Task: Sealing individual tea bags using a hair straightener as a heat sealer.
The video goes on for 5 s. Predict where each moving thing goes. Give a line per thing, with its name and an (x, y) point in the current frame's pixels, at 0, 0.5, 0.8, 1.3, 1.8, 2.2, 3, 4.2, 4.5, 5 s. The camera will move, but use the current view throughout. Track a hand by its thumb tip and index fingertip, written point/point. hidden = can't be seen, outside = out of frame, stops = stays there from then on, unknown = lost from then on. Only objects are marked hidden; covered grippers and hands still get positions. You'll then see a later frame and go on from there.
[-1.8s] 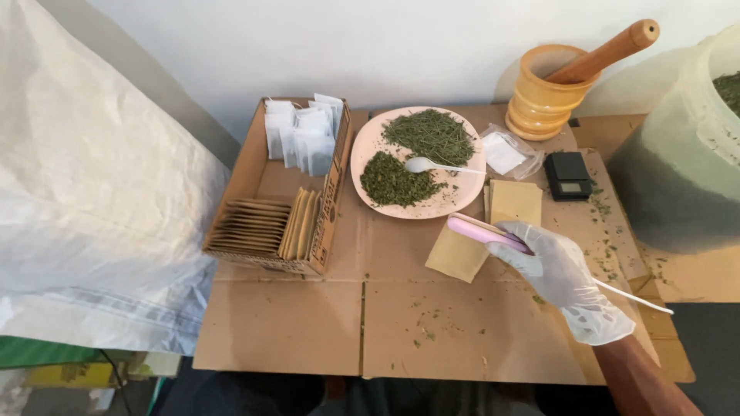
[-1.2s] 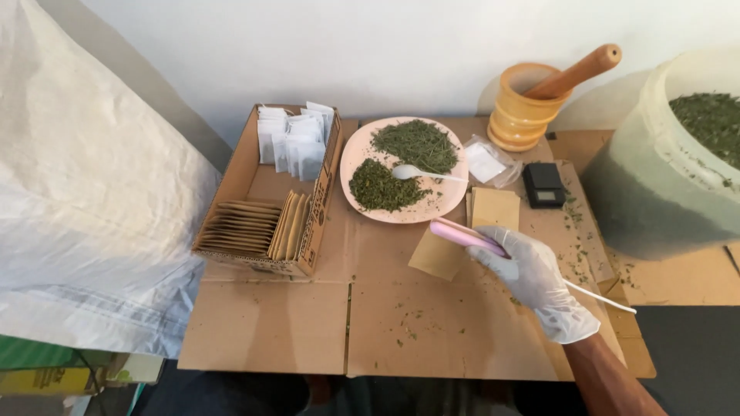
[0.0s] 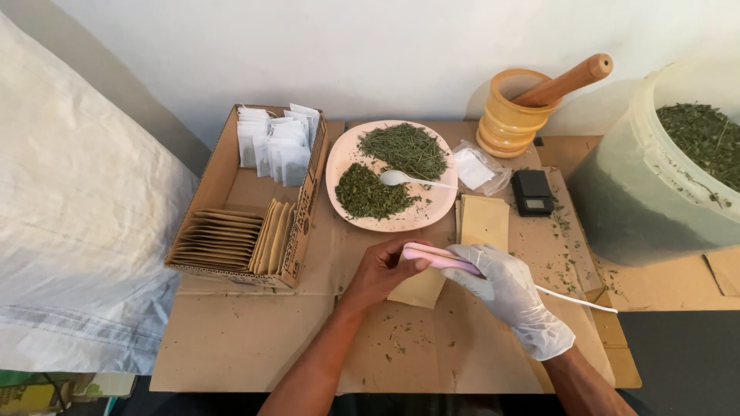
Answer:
pink hair straightener: (457, 261) (456, 260) (455, 258) (457, 252) (466, 251) (471, 252) (473, 255) (479, 253) stops
brown paper envelope: (420, 280) (421, 279) (420, 276) (423, 263) (430, 260) (432, 260) (431, 265) (440, 264) stops
left hand: (426, 266)/(427, 245) (425, 264)/(426, 245) (423, 262)/(425, 243) (421, 259)/(423, 245) (417, 249)/(424, 244) (413, 249)/(422, 243) (415, 251)/(426, 244) stops
right hand: (449, 271)/(451, 249) (449, 272)/(451, 250) (449, 269)/(451, 248) (449, 262)/(452, 242) (456, 259)/(460, 238) (459, 260)/(464, 237) (461, 262)/(467, 242) (467, 260)/(472, 239) stops

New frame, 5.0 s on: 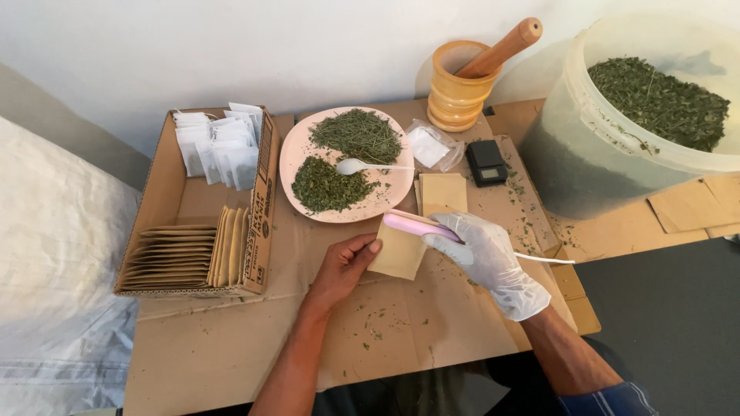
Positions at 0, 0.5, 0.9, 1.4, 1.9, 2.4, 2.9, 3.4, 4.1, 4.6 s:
pink hair straightener: (437, 232) (437, 234) (433, 231) (436, 233) (433, 236) (436, 241) (431, 239) (421, 235) (424, 236) (491, 214)
brown paper envelope: (400, 247) (399, 249) (399, 248) (398, 244) (399, 243) (404, 246) (401, 248) (390, 254) (388, 252) (379, 239)
left hand: (377, 244)/(393, 239) (377, 244)/(393, 240) (375, 242)/(389, 237) (374, 239)/(389, 232) (374, 242)/(389, 235) (375, 248)/(392, 239) (373, 251)/(386, 239) (371, 251)/(383, 237) (367, 245)/(380, 237) (354, 238)/(369, 223)
right hand: (428, 240)/(431, 219) (427, 242)/(431, 220) (425, 241)/(428, 219) (422, 238)/(429, 218) (422, 241)/(425, 241) (430, 245)/(429, 247) (428, 244)/(429, 251) (416, 237)/(419, 246) (415, 244)/(421, 229) (473, 229)/(491, 198)

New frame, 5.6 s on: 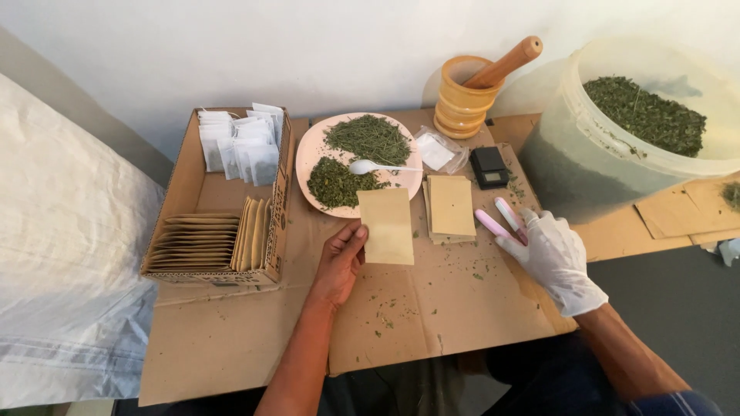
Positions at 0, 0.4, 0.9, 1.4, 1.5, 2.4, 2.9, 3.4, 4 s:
brown paper envelope: (386, 226) (379, 211) (376, 206) (372, 209) (358, 210) (197, 185) (213, 209) (215, 214) hidden
left hand: (363, 231)/(370, 221) (356, 225)/(359, 211) (354, 226)/(352, 210) (363, 220)/(365, 200) (346, 218)/(351, 208) (166, 173)/(177, 170) (188, 205)/(195, 200) (183, 214)/(198, 211) (231, 162)/(226, 165)
right hand: (499, 240)/(520, 219) (423, 217)/(419, 205) (404, 209)/(404, 206) (382, 214)/(383, 204) (370, 213)/(369, 203) (431, 216)/(425, 206) (433, 234)/(430, 226) (375, 247)/(370, 242) (352, 252)/(349, 248)

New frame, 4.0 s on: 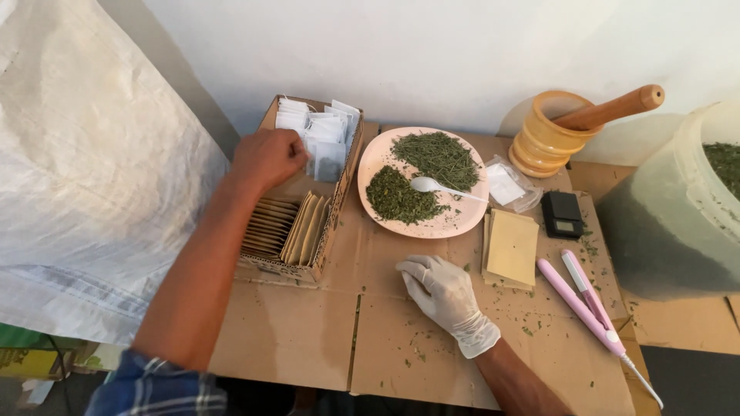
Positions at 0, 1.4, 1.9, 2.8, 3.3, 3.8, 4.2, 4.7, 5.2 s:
pink hair straightener: (584, 302) (584, 302) (584, 302) (584, 302) (584, 302) (584, 302) (584, 296) (597, 295) (524, 296)
white filled tea bag: (328, 162) (323, 146) (424, 240) (478, 271) (480, 275) (445, 263) (439, 261) (447, 265) (470, 287)
left hand: (305, 156)/(299, 157) (325, 143)/(315, 140) (414, 240)/(402, 235) (486, 319)/(457, 251) (480, 289)/(449, 224) (434, 274)/(420, 211) (431, 272)/(410, 213) (439, 279)/(417, 221) (456, 301)/(452, 247)
right hand: (405, 273)/(402, 268) (410, 266)/(407, 263) (474, 239)/(476, 197) (497, 256)/(492, 255) (491, 261)/(488, 255) (588, 283)/(607, 271) (559, 304)/(589, 284) (579, 301)/(571, 267) (503, 314)/(503, 276)

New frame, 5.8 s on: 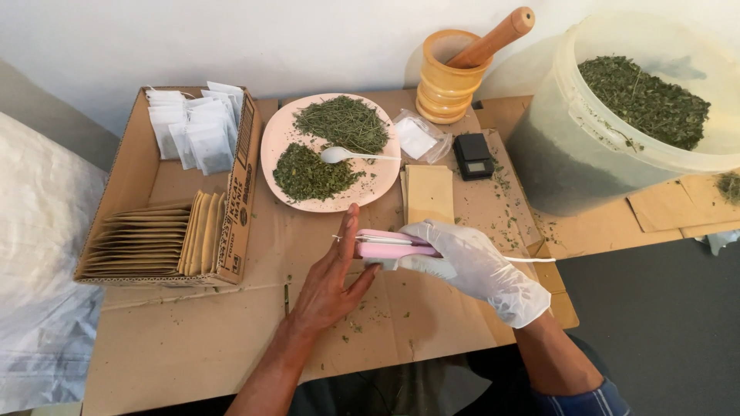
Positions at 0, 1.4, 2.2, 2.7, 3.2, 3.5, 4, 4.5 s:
pink hair straightener: (416, 246) (410, 244) (401, 257) (398, 261) (397, 259) (397, 257) (397, 256) (396, 249)
white filled tea bag: (383, 259) (377, 258) (372, 271) hidden hidden hidden hidden hidden
left hand: (378, 266)/(354, 215) (373, 272)/(340, 208) (370, 275)/(366, 234) (368, 276)/(367, 252) (366, 274)/(367, 249) (365, 273)/(366, 248) (364, 270)/(366, 245) (362, 265)/(367, 239)
right hand: (401, 262)/(401, 233) (398, 258)/(398, 236) (392, 269)/(387, 245) (393, 272)/(386, 252) (393, 270)/(390, 250) (390, 270)/(386, 244) (394, 269)/(390, 248) (387, 262)/(386, 241)

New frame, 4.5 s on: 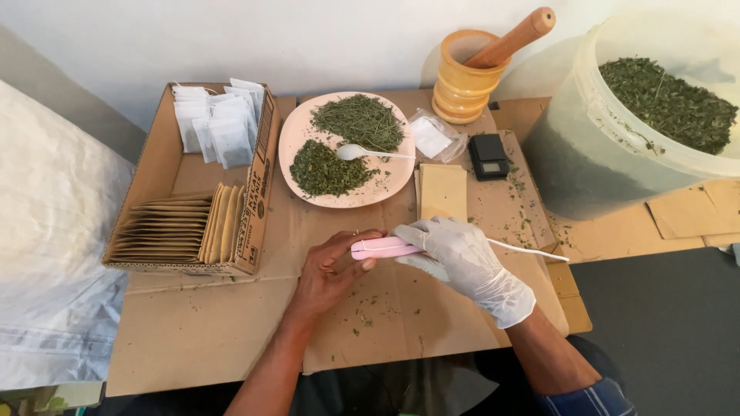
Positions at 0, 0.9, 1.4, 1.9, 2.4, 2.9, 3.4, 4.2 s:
left hand: (375, 259)/(380, 234) (369, 256)/(372, 232) (369, 258)/(373, 233) (381, 265)/(370, 213) (375, 257)/(375, 239) (373, 257)/(374, 240) (372, 254)/(376, 244) (370, 256)/(374, 255)

